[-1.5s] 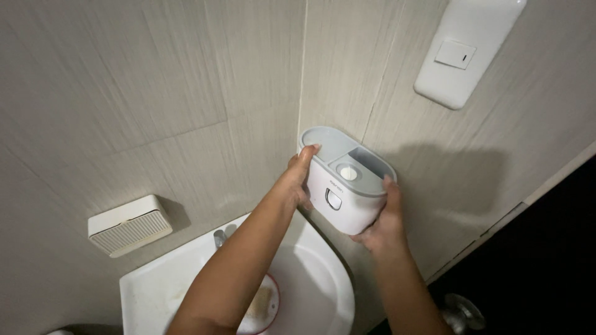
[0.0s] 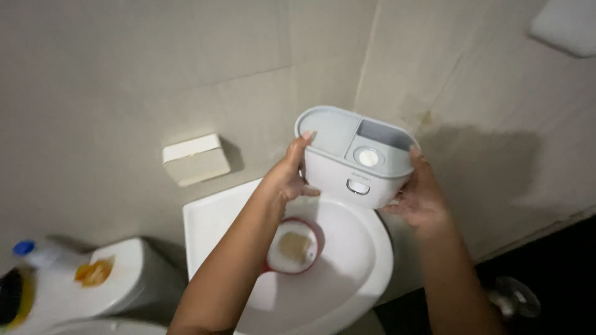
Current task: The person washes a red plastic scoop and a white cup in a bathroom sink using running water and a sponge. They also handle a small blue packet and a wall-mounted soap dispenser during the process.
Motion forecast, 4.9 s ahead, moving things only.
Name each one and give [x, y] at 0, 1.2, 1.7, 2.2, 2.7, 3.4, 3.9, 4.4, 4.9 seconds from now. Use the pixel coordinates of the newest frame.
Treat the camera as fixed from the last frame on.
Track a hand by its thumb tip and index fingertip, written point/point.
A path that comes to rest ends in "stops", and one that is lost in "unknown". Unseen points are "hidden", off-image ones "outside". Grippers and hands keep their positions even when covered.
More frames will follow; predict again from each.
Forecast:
white and grey toothbrush holder dispenser: [355, 160] [256, 248] [232, 248] [221, 251] [242, 240] [329, 189] [330, 184] [325, 181] [330, 184]
white plastic cup: hidden hidden hidden [190, 280] [200, 264] [262, 241] [289, 237] [288, 242] [288, 236]
left hand: [308, 133]/[306, 138] [203, 270]/[221, 271] [187, 271]/[198, 263] [171, 267]/[188, 265] [196, 269]/[180, 256] [252, 240]/[241, 233] [277, 234]/[271, 238] [274, 237]/[274, 240] [272, 233]/[274, 241]
right hand: [416, 150]/[388, 154] [290, 238]/[277, 237] [258, 241]/[254, 238] [255, 238]/[265, 243] [278, 229]/[274, 229] [362, 183]/[356, 183] [357, 172]/[343, 170] [354, 166]/[344, 169] [363, 178]/[350, 189]

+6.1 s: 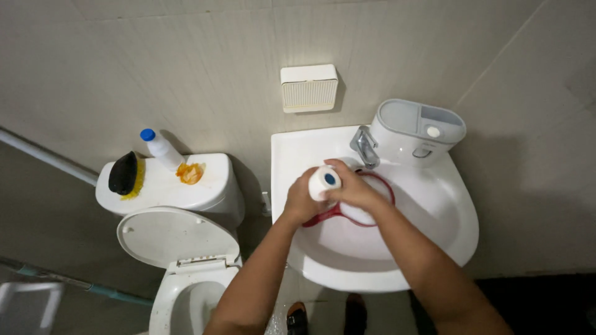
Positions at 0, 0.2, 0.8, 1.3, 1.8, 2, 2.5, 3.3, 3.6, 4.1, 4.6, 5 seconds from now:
white plastic cup: [324, 183] [318, 189] [328, 198] [334, 208] [357, 202] [364, 203] [354, 204] [337, 201] [317, 188] [302, 177] [320, 174] [308, 173]
beige sponge: hidden hidden hidden [362, 220] [367, 186] [373, 177] [345, 180] [336, 169] [332, 172] [325, 177] [350, 166] [331, 160]
left hand: [329, 203]/[320, 170] [329, 194]/[307, 173] [338, 196]/[328, 186] [341, 200]/[321, 200] [361, 192]/[343, 201] [365, 193]/[352, 198] [338, 196]/[357, 191] [318, 185]/[338, 184] [309, 182]/[309, 172] [304, 165]/[295, 166] [308, 168]/[294, 170] [295, 169]/[292, 169]
right hand: [322, 196]/[324, 163] [348, 204]/[349, 186] [361, 230]/[359, 215] [372, 233]/[364, 210] [376, 203]/[373, 177] [377, 186]/[384, 166] [348, 188]/[345, 168] [335, 179]/[332, 167] [323, 199]/[319, 175] [319, 184]/[323, 167] [336, 162]/[336, 160] [314, 167]/[328, 154]

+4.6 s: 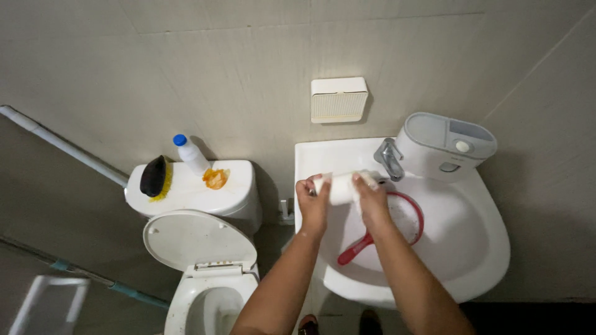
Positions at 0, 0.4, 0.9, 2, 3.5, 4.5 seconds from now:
white plastic cup: [339, 189] [326, 187] [333, 184] [331, 193] [366, 185] [391, 192]
beige sponge: [366, 181] [346, 174] [364, 170] [351, 189] [383, 184] [382, 179]
left hand: [327, 183]/[313, 184] [314, 183]/[310, 182] [329, 184]/[316, 173] [309, 177]/[324, 185] [364, 180]/[359, 175] [394, 201]/[372, 180]
right hand: [355, 177]/[354, 175] [333, 182]/[346, 169] [350, 163]/[351, 166] [344, 203]/[349, 177] [377, 177]/[366, 178] [387, 188]/[380, 174]

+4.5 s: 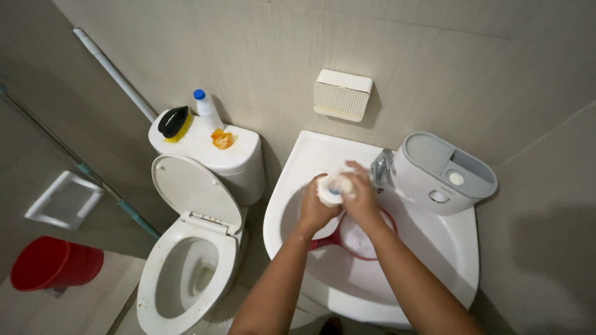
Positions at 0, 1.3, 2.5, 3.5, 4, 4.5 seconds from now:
white and grey toothbrush holder dispenser: [443, 174] [443, 174] [433, 175] [457, 187] stops
white plastic cup: [332, 190] [331, 147] [328, 138] stops
beige sponge: [343, 181] [380, 169] [479, 172] [437, 177] [429, 168] [429, 160]
left hand: [345, 204]/[331, 178] [311, 149]/[335, 147] [417, 142]/[401, 139] [414, 169]/[410, 160] [418, 173]/[415, 161] [418, 167]/[414, 159]
right hand: [345, 191]/[341, 175] [376, 168]/[381, 164] [469, 180]/[484, 164] [441, 197]/[429, 183] [433, 181]/[429, 170] [432, 172]/[430, 162]

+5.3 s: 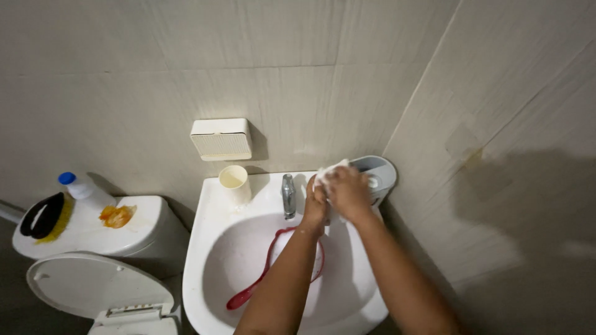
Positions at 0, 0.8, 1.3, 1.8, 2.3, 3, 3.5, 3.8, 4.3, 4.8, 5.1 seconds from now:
white and grey toothbrush holder dispenser: [359, 186] [357, 185] [355, 186] [356, 189] [356, 188] [354, 186] [355, 188] [355, 188] [347, 175] [345, 181] [345, 185]
beige sponge: [331, 173] [355, 178] [384, 164] [363, 175] [368, 181] [361, 178] [340, 197] [378, 208] [348, 193] [370, 187] [344, 196]
left hand: [317, 182]/[317, 174] [320, 181]/[319, 175] [322, 184]/[319, 172] [321, 188]/[320, 174] [318, 186]/[319, 173] [318, 187]/[319, 171] [320, 185]/[323, 173] [318, 185]/[316, 168] [334, 205]/[323, 181] [344, 207]/[317, 193] [331, 203]/[305, 196]
right hand: [331, 190]/[328, 178] [349, 199]/[346, 186] [381, 179]/[383, 165] [363, 180]/[368, 177] [365, 205]/[365, 190] [355, 196]/[355, 187] [341, 218]/[341, 204] [370, 213]/[379, 208] [343, 198]/[351, 188] [363, 205]/[369, 186] [338, 204]/[344, 191]

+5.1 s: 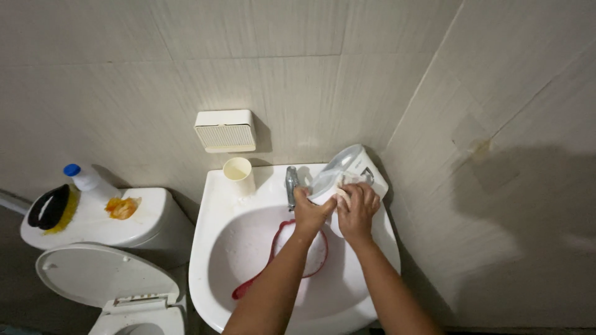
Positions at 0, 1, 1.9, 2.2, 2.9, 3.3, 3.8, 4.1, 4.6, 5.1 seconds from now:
white and grey toothbrush holder dispenser: [348, 179] [346, 189] [345, 197] [346, 202] [349, 195] [341, 196] [346, 202] [341, 209] [341, 204] [345, 191]
beige sponge: [347, 189] [377, 175] [379, 183] [376, 183] [396, 202] [366, 227] [373, 198] [377, 180] [361, 156] [327, 184]
left hand: [334, 196]/[308, 190] [346, 195]/[309, 196] [333, 206]/[320, 224] [340, 213]/[306, 214] [335, 189]/[330, 197] [320, 193]/[334, 204] [330, 221]/[339, 213] [330, 224]/[329, 203] [332, 221]/[307, 185] [346, 224]/[307, 182]
right hand: [342, 197]/[347, 184] [374, 186]/[378, 170] [380, 187]/[375, 191] [377, 190]/[376, 190] [379, 209]/[402, 198] [378, 200]/[359, 192] [374, 181]/[363, 191] [369, 185]/[366, 184] [373, 164]/[365, 155] [336, 189]/[329, 173]

